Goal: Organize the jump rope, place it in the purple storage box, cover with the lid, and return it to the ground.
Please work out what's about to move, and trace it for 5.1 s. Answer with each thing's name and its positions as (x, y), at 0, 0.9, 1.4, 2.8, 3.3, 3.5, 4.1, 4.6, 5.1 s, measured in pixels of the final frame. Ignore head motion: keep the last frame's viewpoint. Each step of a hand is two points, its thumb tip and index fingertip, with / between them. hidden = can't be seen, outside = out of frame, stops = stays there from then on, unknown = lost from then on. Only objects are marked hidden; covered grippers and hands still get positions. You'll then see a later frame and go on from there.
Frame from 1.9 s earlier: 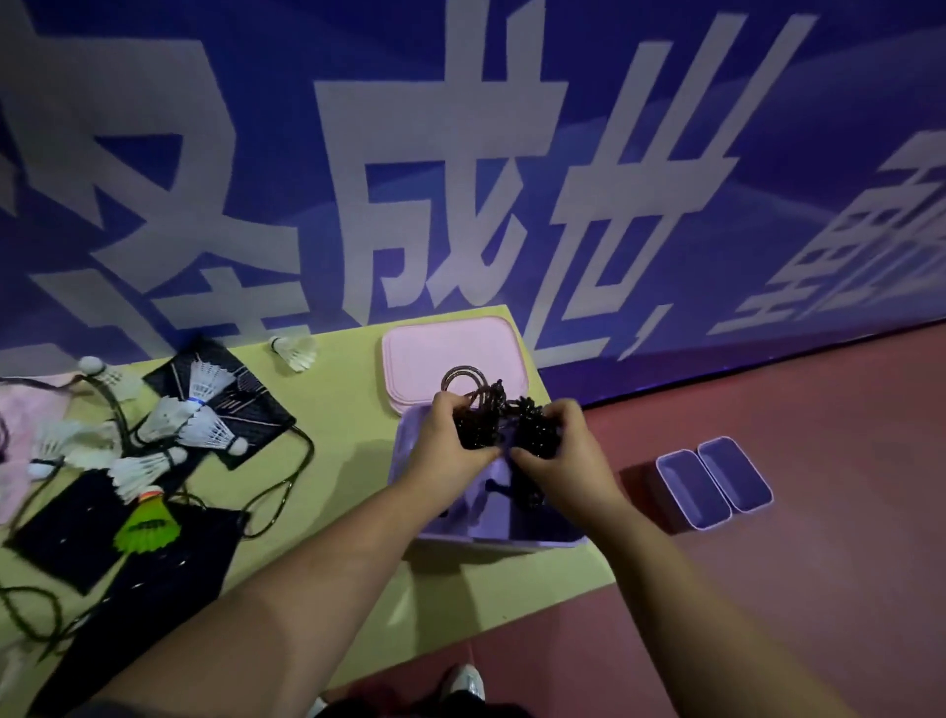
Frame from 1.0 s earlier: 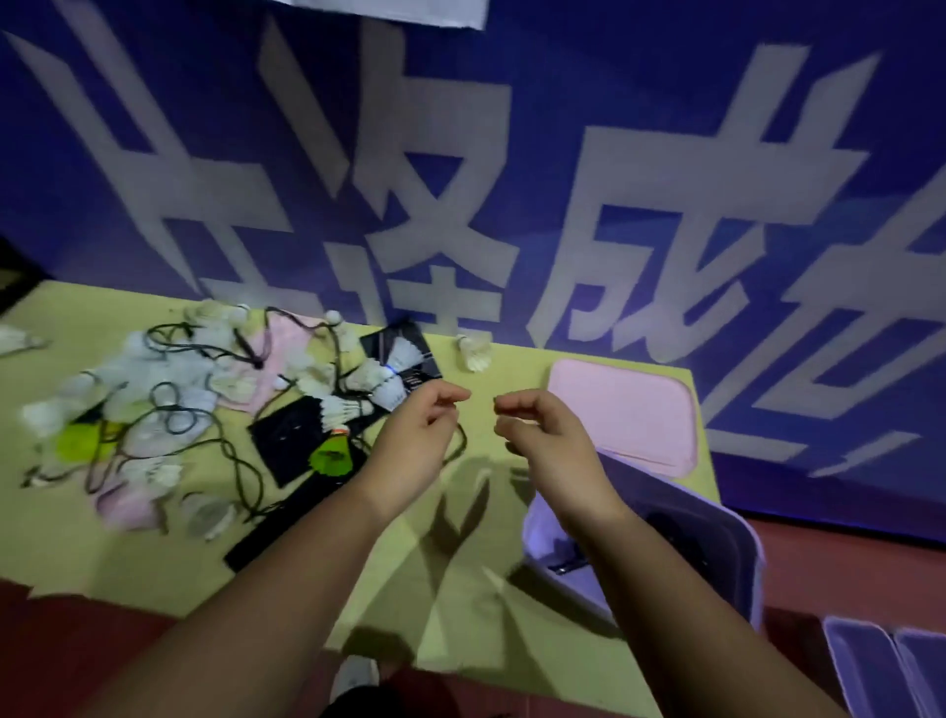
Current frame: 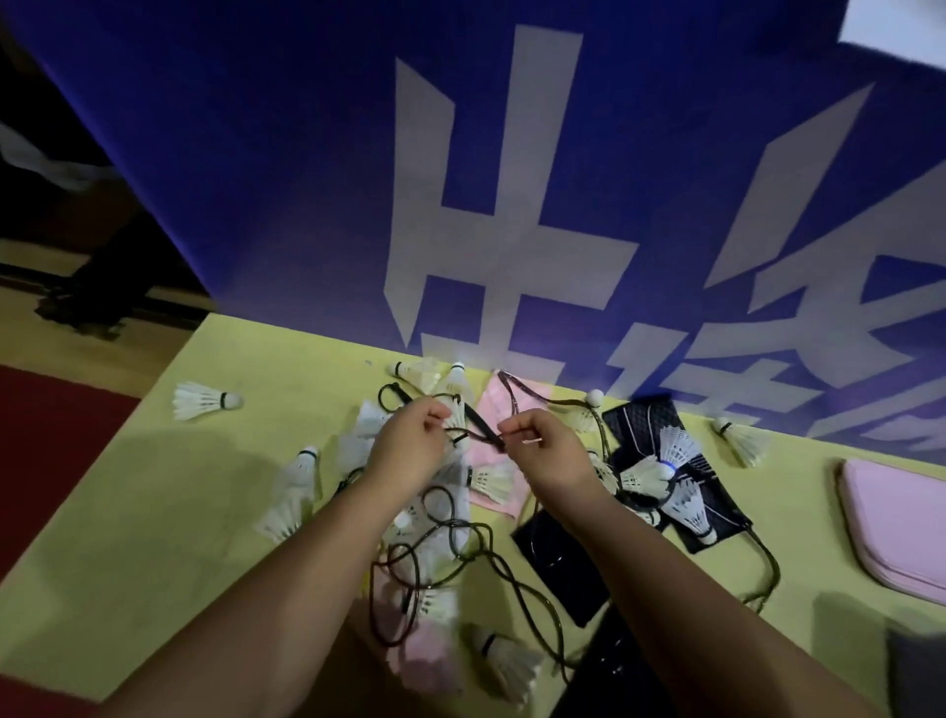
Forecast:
black jump rope: (470, 420) (465, 400) (530, 352) (535, 276) (535, 274) (528, 259) (601, 355) (577, 362) (574, 245)
left hand: (434, 423)/(449, 412) (458, 358)/(458, 357) (522, 273)/(553, 258) (612, 270)/(608, 313) (585, 265)/(589, 262) (574, 245)/(573, 236) (576, 371)/(583, 378) (545, 349)/(549, 347) (565, 275)/(566, 225)
right hand: (514, 438)/(501, 430) (440, 403)/(447, 383) (528, 318)/(534, 302) (635, 345)/(615, 347) (593, 425)/(570, 406) (583, 413)/(577, 431) (657, 348)/(634, 338) (635, 360)/(599, 345) (597, 419)/(591, 398)

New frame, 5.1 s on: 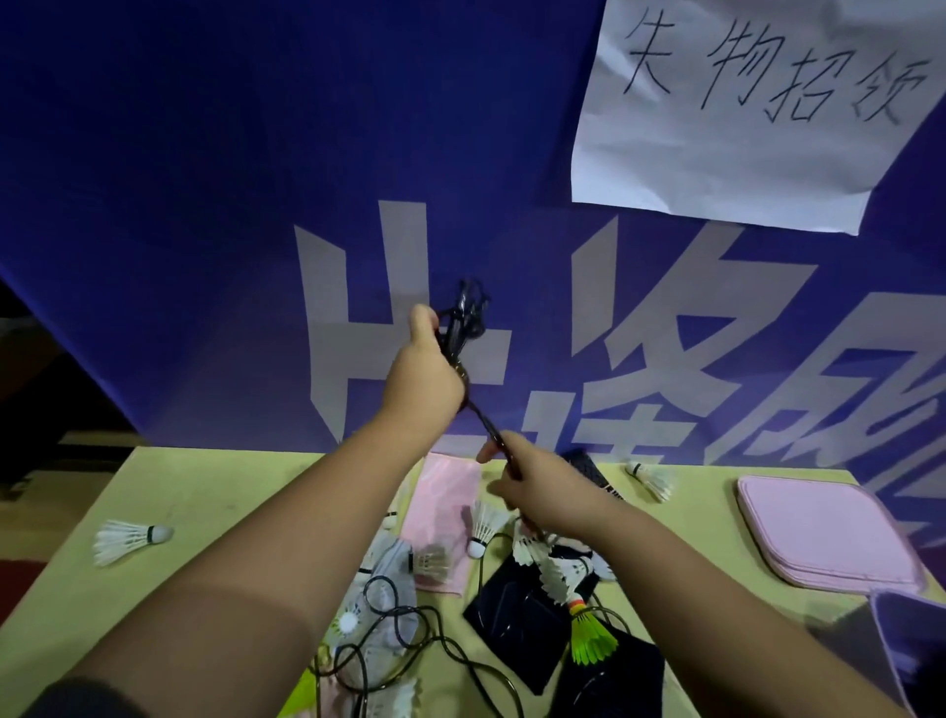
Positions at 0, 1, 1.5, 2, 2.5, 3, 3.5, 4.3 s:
black jump rope: (461, 338) (520, 393) (562, 412) (526, 427) (473, 339) (510, 379) (494, 446) (503, 434)
left hand: (447, 364)/(439, 327) (489, 401)/(495, 386) (554, 438)/(541, 389) (493, 426)/(509, 422) (478, 357)/(469, 321) (503, 408)/(525, 380) (468, 458)/(499, 439) (496, 441)/(526, 411)
right hand: (494, 476)/(486, 459) (571, 404)/(557, 394) (561, 408)/(551, 407) (573, 395)/(544, 397) (522, 443)/(517, 436) (547, 421)/(536, 408) (540, 424)/(520, 417) (530, 441)/(517, 432)

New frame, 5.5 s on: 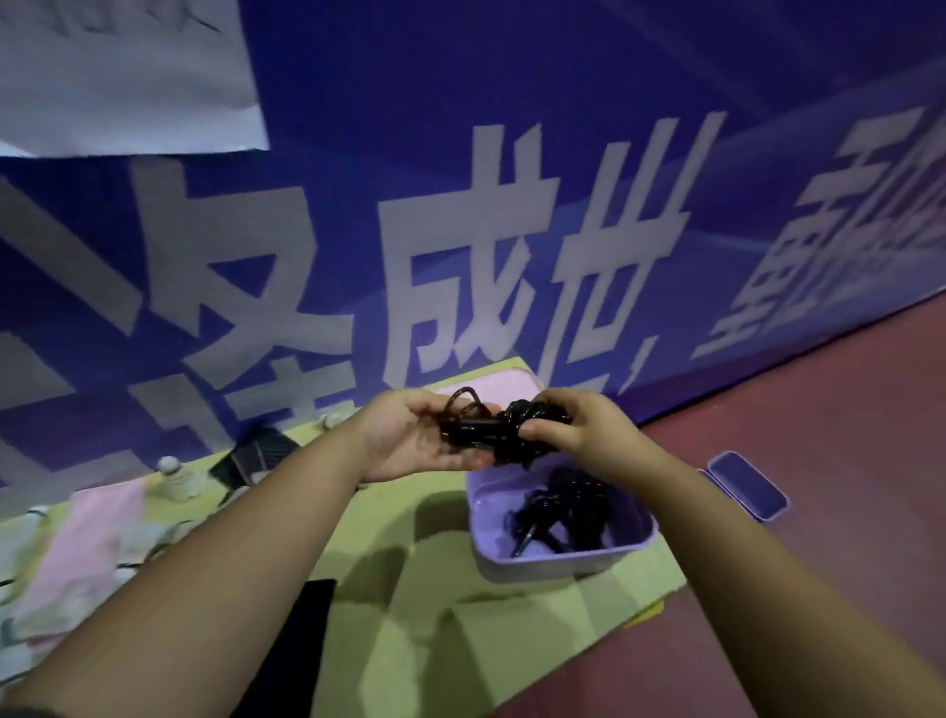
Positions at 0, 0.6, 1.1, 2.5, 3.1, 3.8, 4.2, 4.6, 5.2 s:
black jump rope: (504, 428) (520, 490) (522, 523) hidden hidden hidden hidden hidden hidden
black jump rope: outside outside outside outside outside outside outside outside (106, 387)
left hand: (458, 412)/(495, 418) (515, 504)/(501, 488) (504, 537)/(500, 527) outside outside outside outside outside outside
right hand: (515, 428)/(527, 431) (523, 504)/(506, 471) (514, 509)/(488, 482) outside outside outside outside outside (8, 485)/outside

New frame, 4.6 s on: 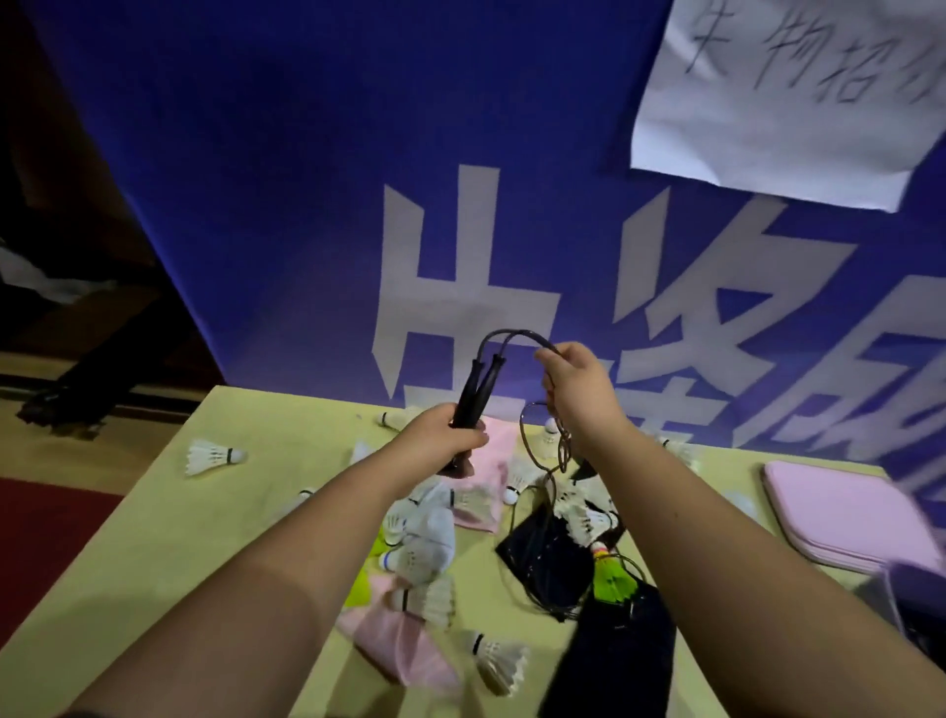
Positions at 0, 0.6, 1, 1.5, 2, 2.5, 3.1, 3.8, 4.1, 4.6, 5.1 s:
black jump rope: (491, 385) (581, 353) (573, 311) (600, 452) (598, 365) (589, 462) (575, 409) (579, 351) (571, 403) (585, 395) (566, 316)
left hand: (482, 438)/(480, 432) (627, 362)/(625, 361) (641, 325)/(634, 315) (610, 432)/(643, 445) (629, 367)/(619, 340) (589, 446)/(614, 455) (579, 398)/(597, 390) (613, 358)/(598, 339) (572, 394)/(585, 376) (629, 383)/(633, 362) (593, 315)/(591, 307)
right hand: (544, 350)/(543, 361) (607, 415)/(602, 399) (616, 434)/(623, 440) (670, 430)/(664, 411) (637, 440)/(626, 439) (673, 375)/(662, 382) (657, 389)/(642, 384) (631, 423)/(620, 408) (644, 395)/(614, 381) (632, 382)/(636, 378) (610, 412)/(606, 392)

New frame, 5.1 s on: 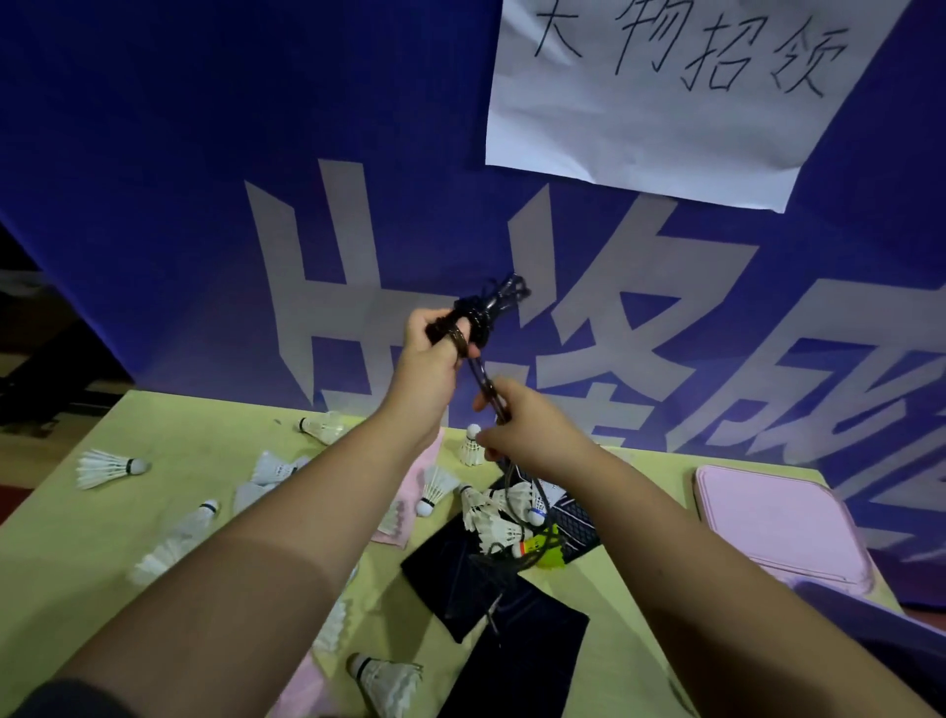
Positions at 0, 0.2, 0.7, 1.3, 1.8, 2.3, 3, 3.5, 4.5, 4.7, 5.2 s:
black jump rope: (473, 320) (481, 346) (478, 390) (445, 409) (428, 384) (402, 408) (446, 404) (462, 472) outside outside outside
left hand: (462, 327)/(459, 319) (461, 363)/(462, 340) (452, 388)/(471, 367) (425, 396)/(428, 385) (397, 380)/(410, 370) (381, 394)/(384, 386) (428, 394)/(434, 395) (460, 453)/(474, 466) (936, 678)/outside (885, 682)/(908, 688) outside
right hand: (482, 433)/(479, 411) (510, 407)/(485, 400) (503, 395)/(506, 390) (494, 438)/(479, 425) (434, 431)/(417, 433) (446, 456)/(441, 452) (443, 495)/(445, 487) (510, 460)/(516, 464) outside outside outside

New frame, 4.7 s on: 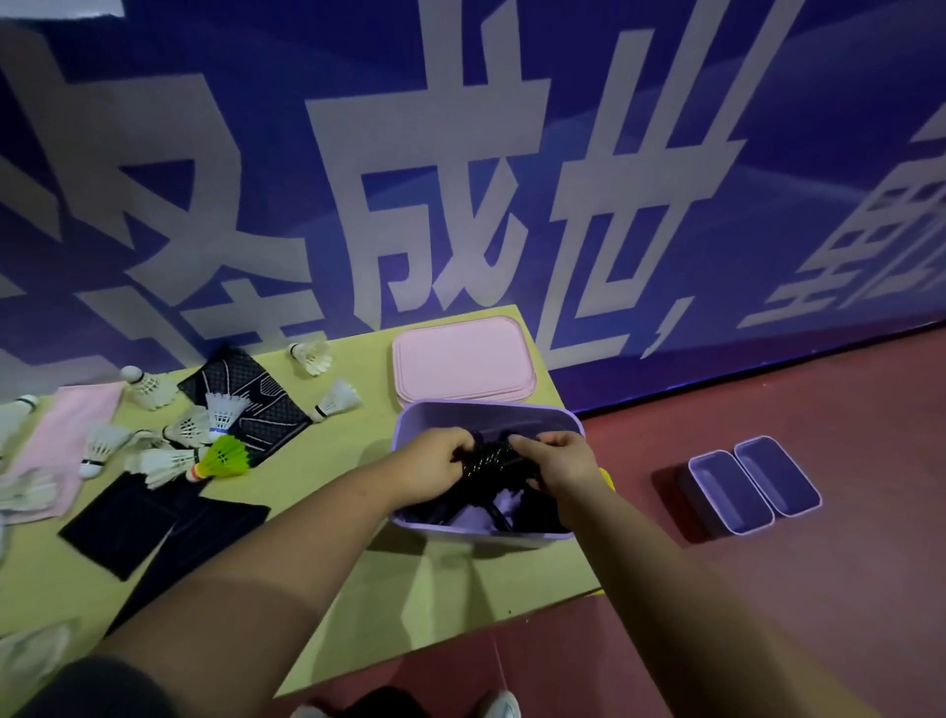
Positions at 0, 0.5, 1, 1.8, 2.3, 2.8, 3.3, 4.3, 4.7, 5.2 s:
black jump rope: (492, 462) (494, 489) (487, 478) hidden hidden hidden hidden hidden hidden hidden
pink box lid: (463, 360) (463, 360) (463, 360) (460, 355) (464, 349) (483, 352) (493, 439) (468, 393) (472, 395) (478, 405)
left hand: (454, 462)/(472, 459) (445, 511)/(458, 513) (469, 475)/(463, 468) (421, 353)/(400, 343) (400, 339)/(400, 341) (399, 336)/(395, 315) (395, 409)/(399, 392) (368, 405)/(371, 397) (374, 409)/(375, 401) (379, 414)/(383, 409)
right hand: (504, 442)/(529, 448) (502, 501)/(517, 489) (513, 469)/(516, 463) (487, 365)/(513, 358) (518, 348)/(532, 358) (568, 355)/(556, 350) (584, 431)/(583, 403) (519, 528)/(519, 528) (537, 482)/(540, 486) (544, 501)/(546, 482)

